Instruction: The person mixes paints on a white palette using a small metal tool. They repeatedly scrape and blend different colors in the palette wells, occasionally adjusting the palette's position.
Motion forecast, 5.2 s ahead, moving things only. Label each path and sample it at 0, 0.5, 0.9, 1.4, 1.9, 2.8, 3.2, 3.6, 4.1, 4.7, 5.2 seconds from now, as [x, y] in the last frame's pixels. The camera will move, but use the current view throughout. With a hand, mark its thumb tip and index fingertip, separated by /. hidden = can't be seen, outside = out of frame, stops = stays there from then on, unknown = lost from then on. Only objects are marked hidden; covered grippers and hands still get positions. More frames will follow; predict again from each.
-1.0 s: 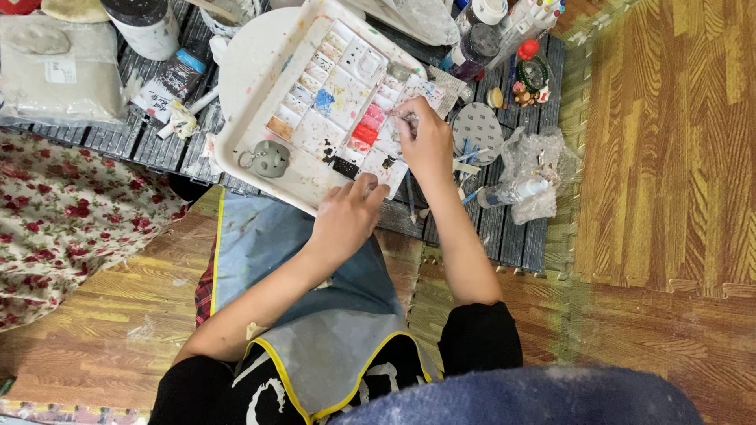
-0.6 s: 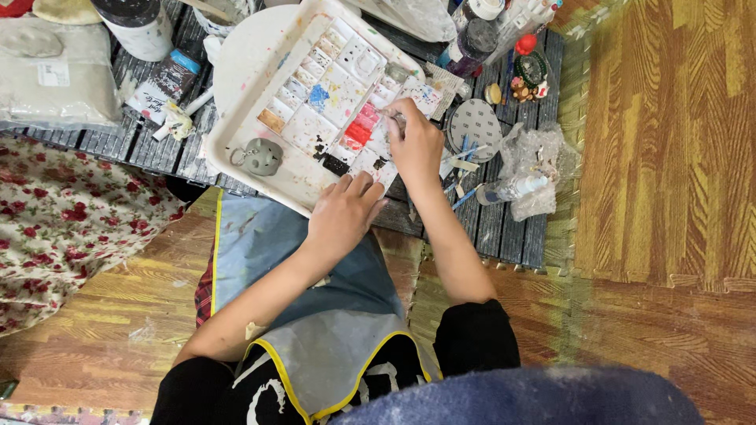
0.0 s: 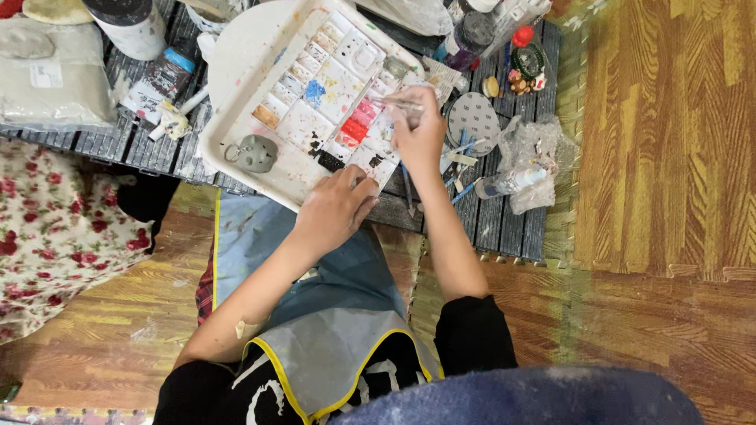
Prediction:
thin paintbrush-like mixing tool: [400, 103] [384, 106] [399, 101] [400, 108] [388, 116] [407, 121] [370, 141] [353, 140] [361, 133] [361, 132] [361, 123]
white paint palette: [339, 99] [339, 99] [339, 99] [339, 99] [339, 99] [331, 122] [313, 124] [306, 122] stops
white plastic tray: [314, 99] [314, 99] [314, 99] [314, 99] [314, 99] [305, 109] [291, 99] stops
left hand: [375, 203]/[370, 192] [376, 205]/[371, 192] [377, 205]/[371, 192] [375, 207]/[370, 195] [371, 211]/[364, 194] [320, 215]/[308, 203] [299, 198]/[290, 181] [305, 195]/[298, 184] [299, 193]/[296, 185] stops
right hand: [394, 112]/[400, 101] [380, 111]/[386, 101] [389, 99]/[388, 99] [392, 112]/[393, 107] [384, 117]/[383, 109] [407, 132]/[411, 119] [364, 148]/[373, 138] [346, 146]/[351, 137] [345, 138]/[349, 132] [344, 143]/[351, 132] [335, 136]/[342, 130]

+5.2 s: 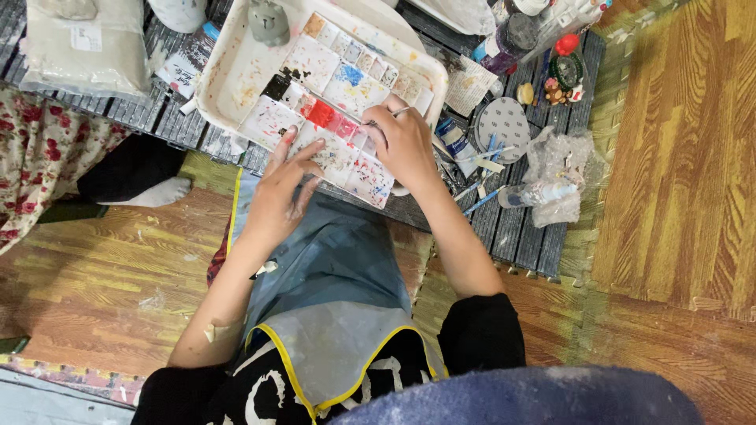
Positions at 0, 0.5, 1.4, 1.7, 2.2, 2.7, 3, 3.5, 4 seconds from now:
thin paintbrush-like mixing tool: [390, 116] [391, 120] [388, 120] [383, 127] [374, 124] [412, 116] [374, 164] [360, 182] [430, 103]
left hand: [319, 181]/[316, 173] [319, 180]/[317, 171] [318, 180]/[316, 171] [319, 180]/[317, 171] [320, 182]/[320, 173] [327, 191]/[326, 173] [341, 192]/[340, 165] [319, 198]/[308, 192] [287, 178]/[284, 163]
right hand: [362, 127]/[369, 121] [368, 132]/[373, 122] [378, 128]/[381, 109] [369, 132]/[377, 119] [367, 128]/[371, 119] [391, 125]/[403, 117] [362, 170]/[367, 162] [365, 181]/[360, 169] [421, 108]/[427, 83]

